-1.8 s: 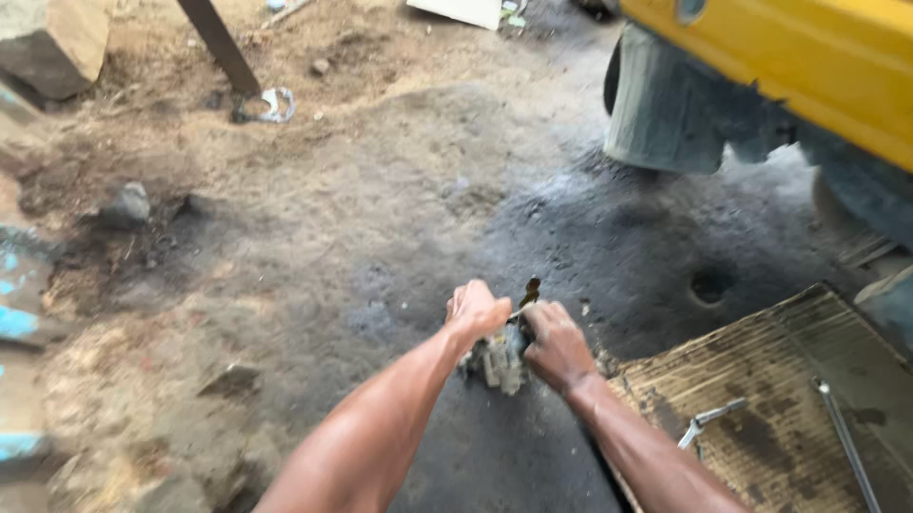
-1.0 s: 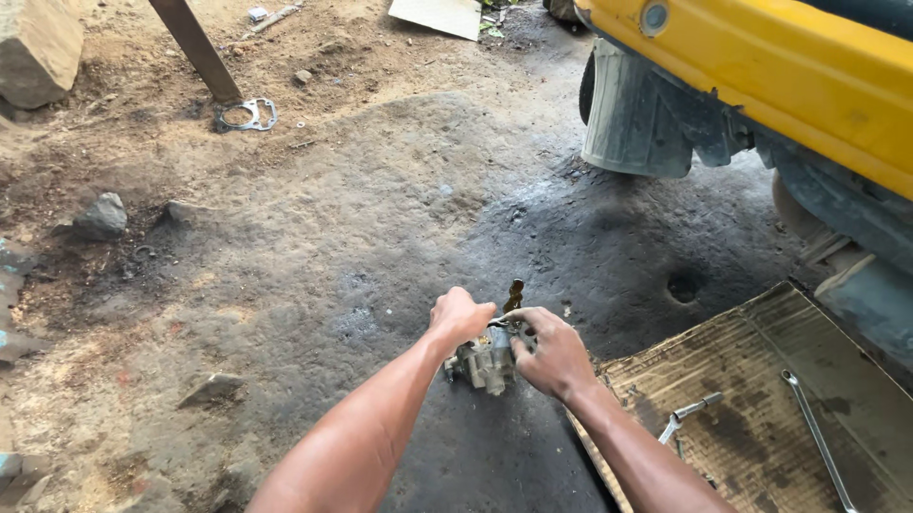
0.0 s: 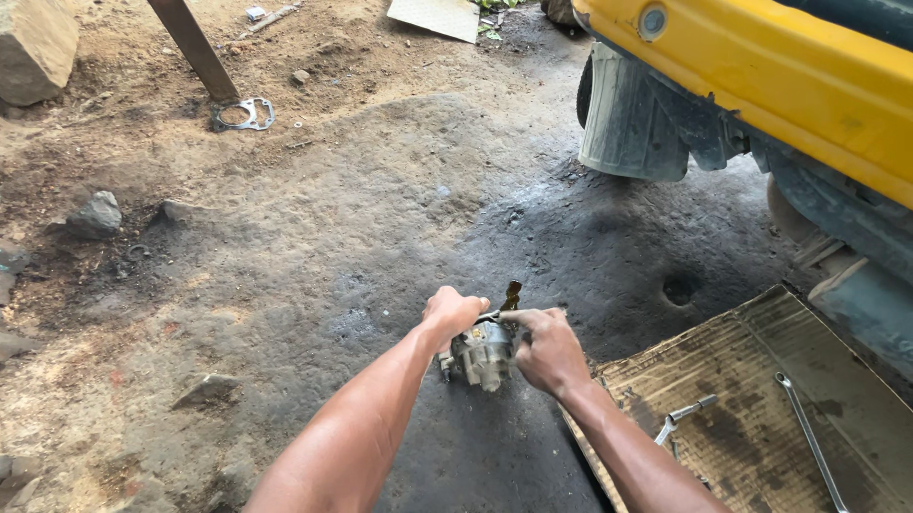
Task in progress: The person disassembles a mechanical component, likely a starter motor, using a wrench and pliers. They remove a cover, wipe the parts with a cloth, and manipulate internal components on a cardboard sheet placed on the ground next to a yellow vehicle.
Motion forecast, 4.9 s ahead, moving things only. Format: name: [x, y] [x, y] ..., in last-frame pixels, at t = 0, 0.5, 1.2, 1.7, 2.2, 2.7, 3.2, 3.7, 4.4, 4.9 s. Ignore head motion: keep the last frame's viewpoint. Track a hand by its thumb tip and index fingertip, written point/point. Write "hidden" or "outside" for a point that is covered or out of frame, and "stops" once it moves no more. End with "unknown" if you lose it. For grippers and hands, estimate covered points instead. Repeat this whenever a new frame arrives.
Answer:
grey metal motor component: [484, 352] [482, 354] [482, 354] [480, 358] [502, 348] [500, 382] [504, 394] [518, 396] [518, 381] [520, 396]
left hand: [486, 303]/[465, 317] [488, 305]/[462, 313] [486, 303]/[464, 320] [488, 305]/[462, 316] [512, 311]/[503, 319] [524, 338]/[516, 349] [529, 346]/[515, 349] [520, 370]/[525, 357] [513, 376]/[505, 372] [520, 391]/[506, 375]
right hand: [529, 342]/[505, 318] [513, 333]/[500, 319] [493, 318]/[496, 320] [496, 324]/[505, 324] [530, 329]/[523, 322] [525, 357]/[520, 350] [526, 368]/[528, 359] [538, 357]/[537, 354] [535, 339]/[537, 341] [518, 349]/[527, 348]

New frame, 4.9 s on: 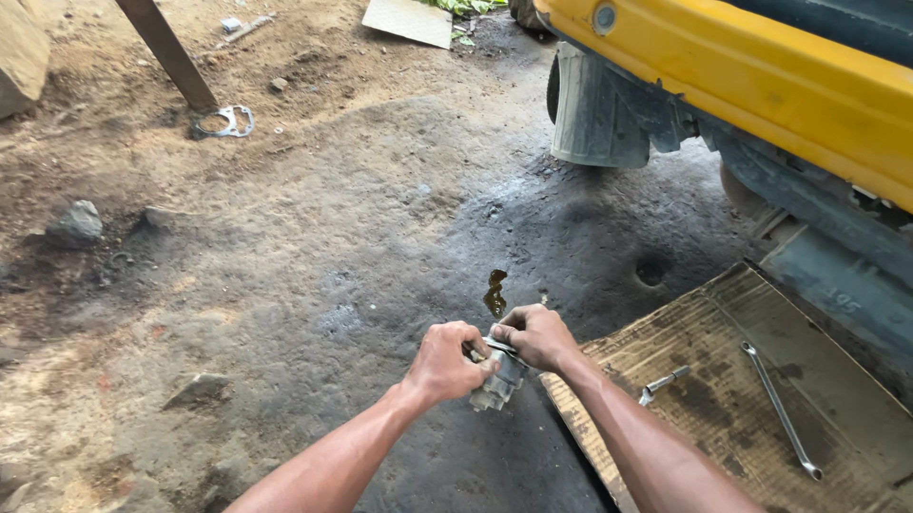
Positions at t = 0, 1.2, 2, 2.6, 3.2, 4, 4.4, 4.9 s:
grey metal motor component: [498, 373] [487, 365] [484, 360] [484, 361] [490, 360] [490, 358] [493, 355] [517, 351]
left hand: [497, 366]/[483, 354] [486, 333]/[475, 334] [482, 325]/[474, 325] [486, 331]/[482, 326] [490, 323]/[481, 333] [487, 330]/[491, 323] [495, 322]/[499, 315] [513, 370]/[519, 326]
right hand: [495, 330]/[503, 330] [490, 326]/[511, 333] [495, 320]/[512, 334] [498, 318]/[512, 335] [502, 311]/[514, 332] [502, 317]/[511, 325] [511, 312]/[519, 323] [517, 303]/[528, 324]

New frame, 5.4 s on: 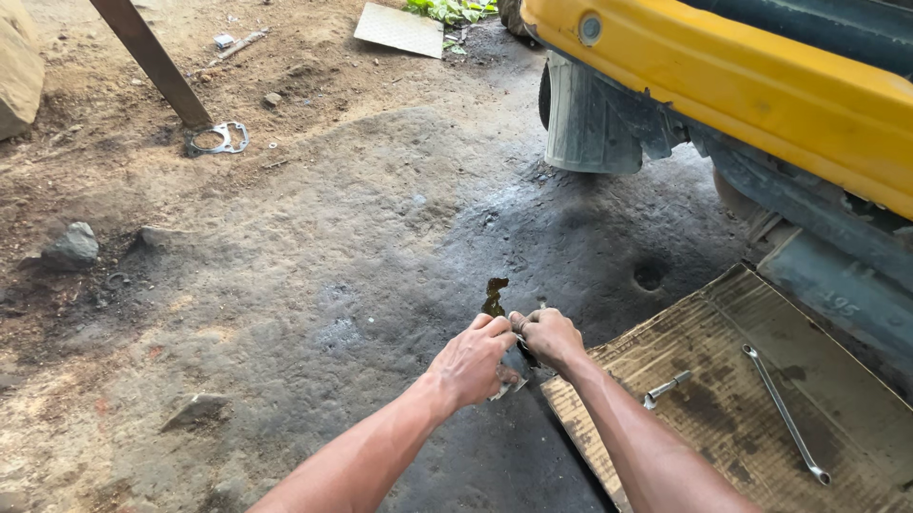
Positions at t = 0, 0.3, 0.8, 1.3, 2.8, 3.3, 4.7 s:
left hand: [507, 381]/[511, 341] [513, 381]/[515, 324] [520, 379]/[514, 346] [520, 378]/[522, 338] [513, 347]/[515, 345] [530, 344]/[531, 348] [517, 336]/[510, 320]
right hand: [510, 313]/[522, 334] [517, 322]/[523, 333] [509, 311]/[524, 332] [508, 311]/[521, 336] [530, 326]/[529, 334] [532, 321]/[525, 330] [516, 314]/[533, 323]

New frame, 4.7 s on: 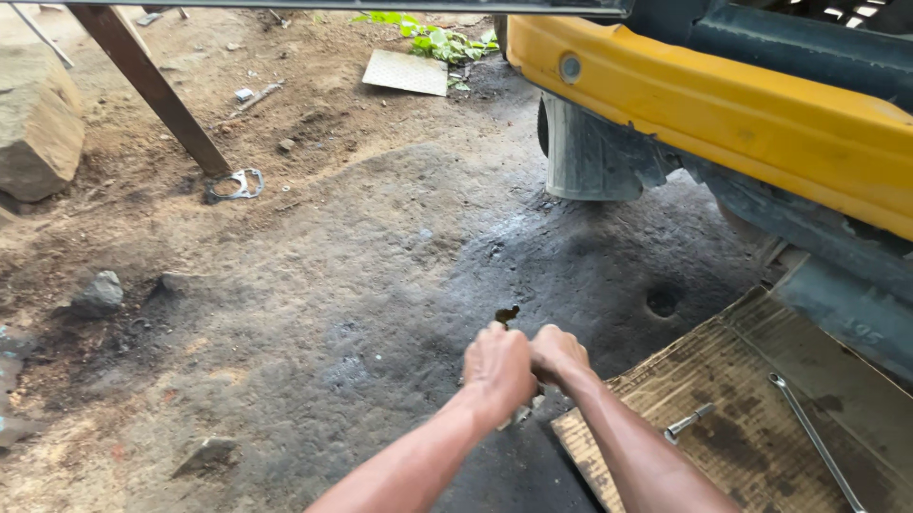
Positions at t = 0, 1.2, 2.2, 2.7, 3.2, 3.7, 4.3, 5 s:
grey metal motor component: [525, 402] [507, 336] [514, 335] [507, 328] [510, 330] [506, 328] [495, 329] [494, 331]
left hand: [522, 375]/[515, 358] [502, 343]/[500, 329] [518, 361]/[504, 323] [519, 353]/[519, 332] [517, 352]/[515, 346] [518, 359]/[519, 353] [523, 367]/[520, 363] [535, 366]/[527, 364]
right hand: [524, 348]/[544, 357] [516, 313]/[525, 332] [521, 305]/[531, 330] [523, 305]/[532, 327] [527, 305]/[530, 323] [524, 305]/[533, 320] [524, 305]/[538, 321] [525, 309]/[541, 321]

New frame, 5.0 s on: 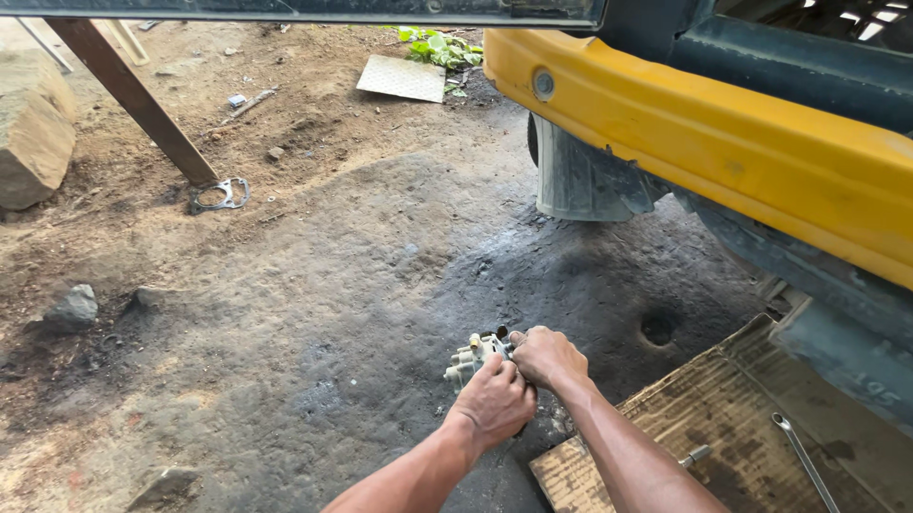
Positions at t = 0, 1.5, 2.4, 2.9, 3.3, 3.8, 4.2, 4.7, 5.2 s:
grey metal motor component: [478, 359] [457, 374] [465, 384] [462, 381] [457, 376] [455, 376] [455, 372] [447, 375] [439, 373]
left hand: [520, 399]/[511, 395] [470, 407]/[433, 382] [464, 356]/[450, 356] [458, 349]/[445, 351] [446, 338]/[438, 350] [445, 331]/[434, 342] [446, 329]/[438, 347] [436, 332]/[428, 345] [420, 327]/[418, 341]
right hand: [511, 337]/[529, 350] [505, 359]/[514, 365] [484, 374]/[480, 374] [481, 365]/[474, 376] [475, 349]/[466, 363] [471, 351]/[465, 361] [471, 349]/[468, 349] [466, 349]/[458, 355] [457, 347]/[451, 355]

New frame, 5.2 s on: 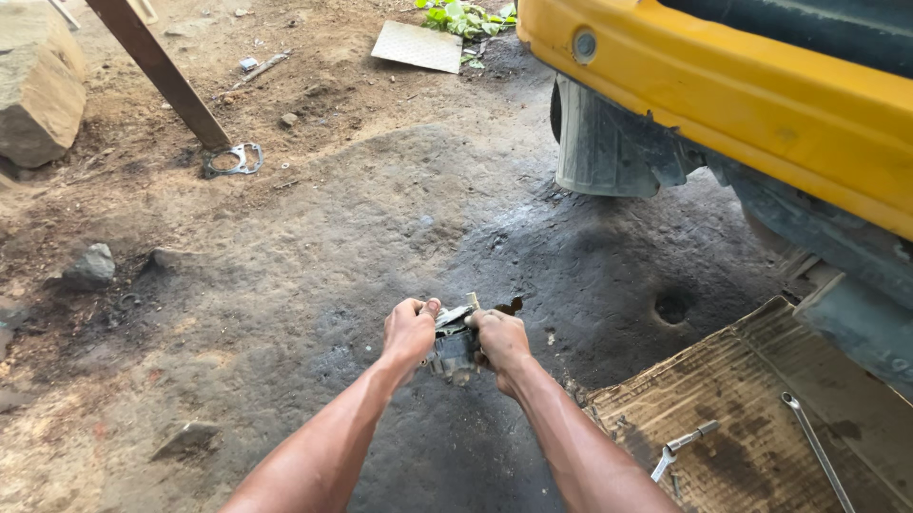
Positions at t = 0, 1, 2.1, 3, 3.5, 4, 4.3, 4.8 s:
grey metal motor component: [454, 345] [454, 348] [449, 347] [448, 344] [451, 350] [453, 349] [456, 353] [467, 366]
left hand: [435, 299]/[433, 313] [442, 308]/[440, 325] [434, 306]/[438, 325] [436, 301]/[436, 318] [438, 300]/[432, 315] [450, 303]/[442, 316] [463, 304]/[448, 310] [483, 319]/[463, 320]
right hand: [472, 320]/[467, 327] [481, 322]/[471, 333] [472, 328]/[472, 337] [460, 357]/[456, 324] [461, 370]/[446, 333] [458, 383]/[452, 337] [471, 376]/[455, 335] [480, 393]/[474, 342]

